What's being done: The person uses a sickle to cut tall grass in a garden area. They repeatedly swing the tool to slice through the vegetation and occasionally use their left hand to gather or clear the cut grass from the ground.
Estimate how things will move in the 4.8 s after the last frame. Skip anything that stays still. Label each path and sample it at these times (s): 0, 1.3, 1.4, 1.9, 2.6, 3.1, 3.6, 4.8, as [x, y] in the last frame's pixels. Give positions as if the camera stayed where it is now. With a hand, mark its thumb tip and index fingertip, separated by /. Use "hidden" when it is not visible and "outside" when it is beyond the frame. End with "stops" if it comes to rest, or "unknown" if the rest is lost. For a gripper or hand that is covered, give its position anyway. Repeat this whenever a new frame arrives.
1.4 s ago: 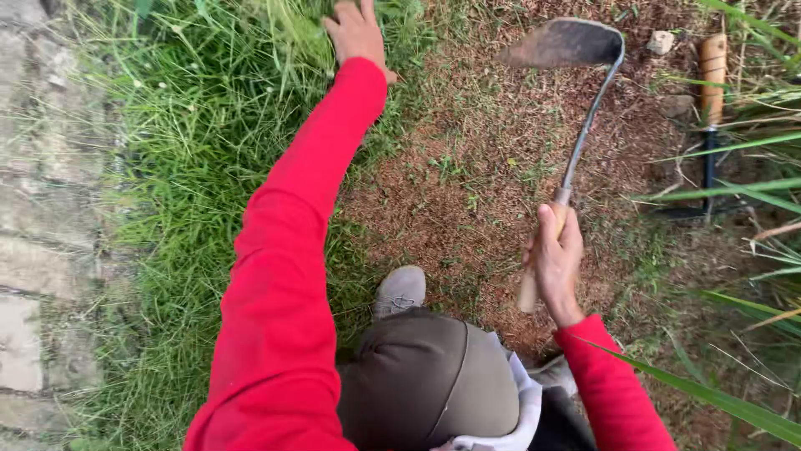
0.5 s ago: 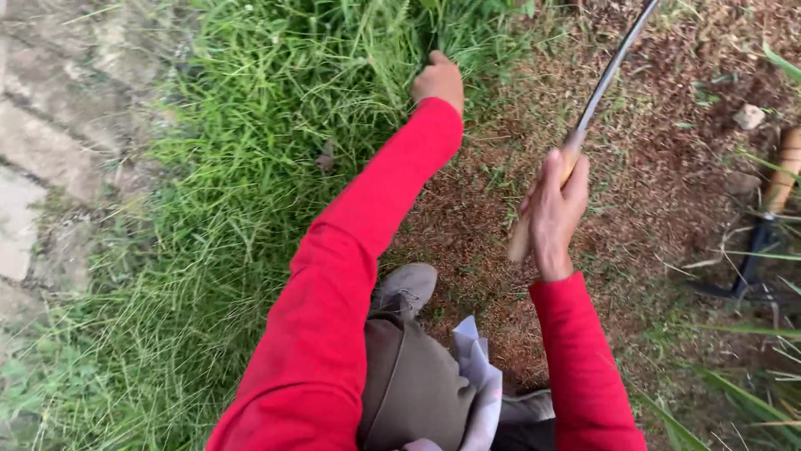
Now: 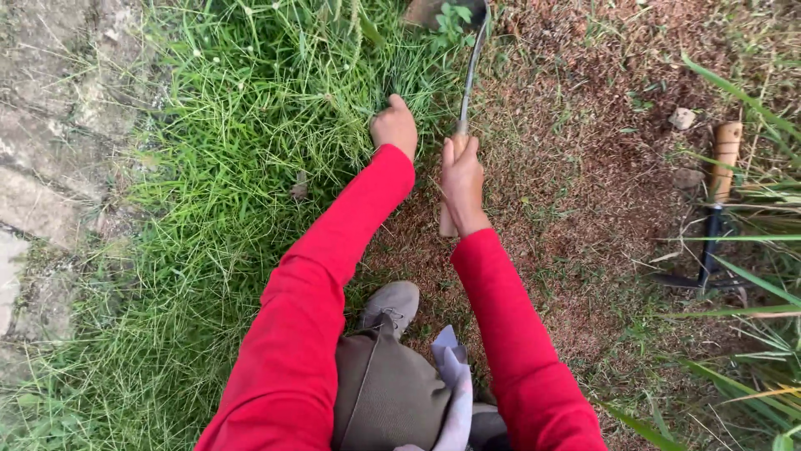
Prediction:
sickle with wooden handle: [468, 90] [519, 41] [518, 36] [541, 31] [531, 18] [533, 38] [492, 110] [457, 172]
left hand: [397, 108]/[395, 106] [387, 119]/[386, 120] [388, 121]/[385, 121] [386, 127]/[388, 123] [385, 125]/[387, 124] [382, 130]/[384, 129] [384, 136]/[385, 129] [356, 195]/[359, 191]
right hand: [449, 140]/[459, 144] [485, 102]/[492, 110] [477, 91]/[482, 93] [488, 107]/[495, 110] [480, 95]/[487, 93] [483, 124]/[491, 121] [465, 180]/[472, 173] [442, 243]/[457, 231]

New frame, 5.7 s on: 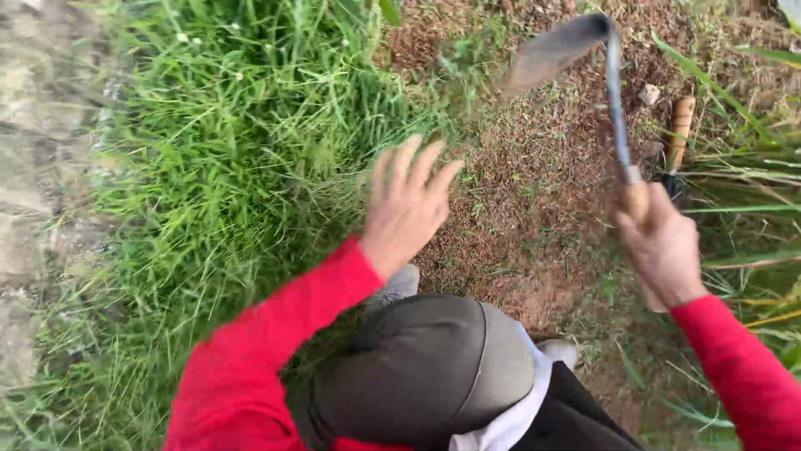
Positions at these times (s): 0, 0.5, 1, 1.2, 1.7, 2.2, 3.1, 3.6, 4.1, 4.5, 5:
sickle with wooden handle: [618, 123] [610, 99] [575, 66] [548, 152] [530, 107] [536, 92] [468, 139] [551, 67] [526, 68] [507, 186] [516, 94]
bunch of cut grass: hidden hidden hidden hidden hidden hidden [412, 169] [419, 179] [419, 179] [441, 196] [428, 186]
left hand: [445, 198]/[454, 156] [415, 113]/[417, 63] [450, 175]/[493, 141] [435, 197]/[446, 176] [302, 145]/[308, 140] [345, 137]/[349, 130] [433, 279]/[429, 258] [354, 284]/[369, 276] [265, 250]/[274, 238] [266, 257]/[277, 246] [292, 265]/[306, 253]
right hand: [619, 212]/[640, 204] [588, 185]/[602, 177] [552, 130]/[550, 137] [546, 208]/[543, 210] [524, 165]/[523, 166] [529, 166]/[535, 165] [491, 208]/[497, 200] [516, 155]/[522, 143] [503, 158]/[506, 142] [534, 237]/[539, 222] [511, 174]/[515, 170]

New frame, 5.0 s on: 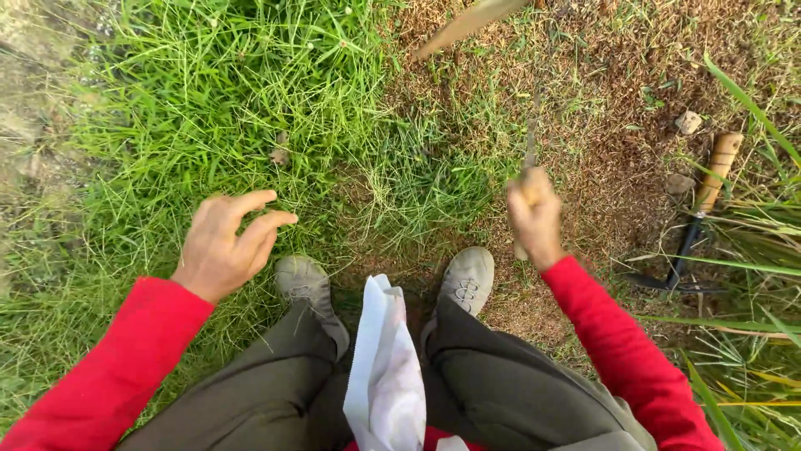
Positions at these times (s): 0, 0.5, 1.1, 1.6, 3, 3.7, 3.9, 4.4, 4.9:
sickle with wooden handle: [534, 106] [510, 121] [478, 151] [567, 124] [447, 164] [477, 154] [500, 148] [496, 142] [506, 166]
bunch of cut grass: [425, 178] [425, 178] [431, 179] [433, 182] [430, 191] [440, 187] stops
left hand: [272, 225]/[288, 216] [278, 224]/[296, 218] [270, 216]/[289, 210] [287, 232]/[302, 225] [296, 245]/[321, 237] [292, 261]/[322, 250] [293, 259]/[318, 250] [298, 257]/[325, 252] [302, 264]/[326, 257]
right hand: [512, 186]/[515, 182] [499, 204]/[505, 198] [503, 215]/[517, 200] [547, 207]/[555, 208] [486, 216]/[500, 215] [499, 213]/[502, 211] [508, 227]/[519, 229] [513, 223]/[528, 229] [502, 239]/[515, 237]

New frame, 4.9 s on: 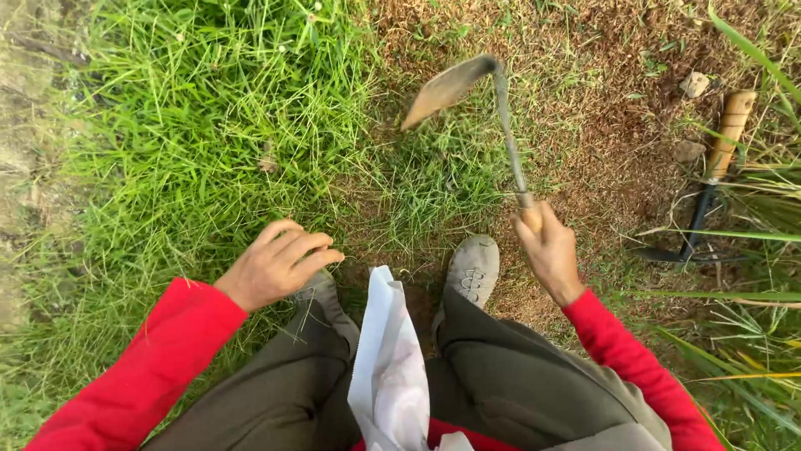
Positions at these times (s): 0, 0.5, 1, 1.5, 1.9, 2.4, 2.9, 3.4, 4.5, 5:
sickle with wooden handle: [511, 144] [552, 153] [518, 154] [583, 163] [625, 169] [609, 152] [630, 162] [541, 93] [563, 87] outside
bunch of cut grass: [441, 175] [441, 175] [441, 175] [441, 175] [459, 172] [445, 231] hidden hidden hidden hidden
left hand: [316, 260]/[338, 251] [367, 281]/[389, 274] [384, 251]/[379, 227] [482, 181]/[399, 141] [489, 196]/[473, 134] [465, 230]/[486, 218] unknown
right hand: [513, 218]/[526, 216] [543, 232]/[552, 226] [525, 232]/[530, 225] [540, 235]/[548, 227] [555, 232]/[563, 231] [550, 221]/[557, 222] [563, 222]/[570, 223] [524, 155]/[528, 162] [531, 156]/[535, 160] outside

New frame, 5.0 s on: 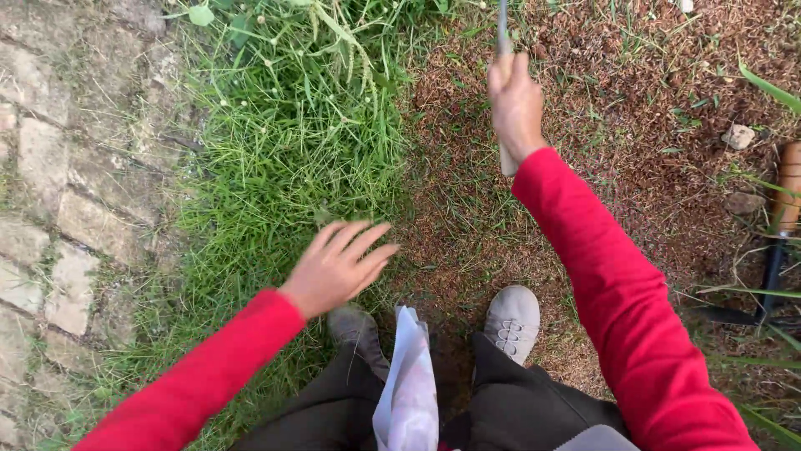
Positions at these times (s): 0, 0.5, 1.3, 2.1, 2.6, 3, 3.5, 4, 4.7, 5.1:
sickle with wooden handle: [503, 19] [504, 43] [556, 89] [548, 33] [525, 71] [564, 14] [525, 18] [494, 84] [516, 40] [523, 32]
left hand: [383, 264]/[393, 241] [275, 293]/[283, 283] [459, 49]/[451, 13] [457, 101]/[435, 73] [440, 124]/[435, 106] [437, 129]/[439, 109] [389, 202]/[388, 190] [387, 199]/[387, 189] [375, 201]/[375, 188] [383, 203]/[380, 188]
right hand: [496, 60]/[507, 64] [497, 110]/[511, 112] [532, 157]/[540, 162] [536, 85]/[548, 81] [518, 136]/[526, 137] [524, 53]/[535, 54] [503, 70]/[516, 64] [498, 157]/[512, 161] [488, 101]/[502, 99] [490, 88]/[500, 91]

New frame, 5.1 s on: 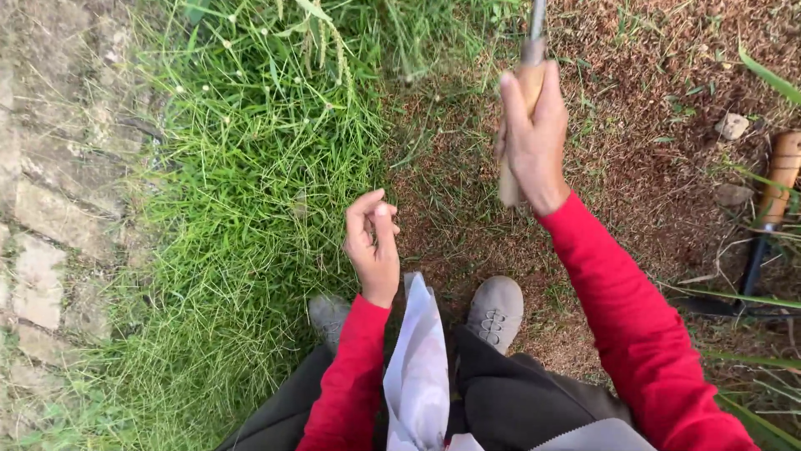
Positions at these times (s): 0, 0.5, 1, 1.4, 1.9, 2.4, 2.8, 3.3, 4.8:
sickle with wooden handle: [537, 20] [487, 100] [569, 36] [524, 28] [496, 23] [476, 113] [575, 45] [576, 5] [610, 110]
left hand: [383, 212]/[379, 196] [384, 211]/[380, 197] [383, 212]/[380, 197] [381, 211]/[379, 196] [393, 211]/[384, 196] [395, 210]/[386, 194] [398, 210]/[389, 195] [392, 211]/[383, 196] [412, 225]/[405, 214]
right hand: [498, 84]/[509, 87] [491, 168]/[505, 165] [522, 108]/[536, 109] [509, 99]/[523, 101] [481, 106]/[499, 104] [482, 184]/[494, 178] [550, 121]/[559, 127] [549, 54]/[559, 68] [560, 192]/[571, 193]

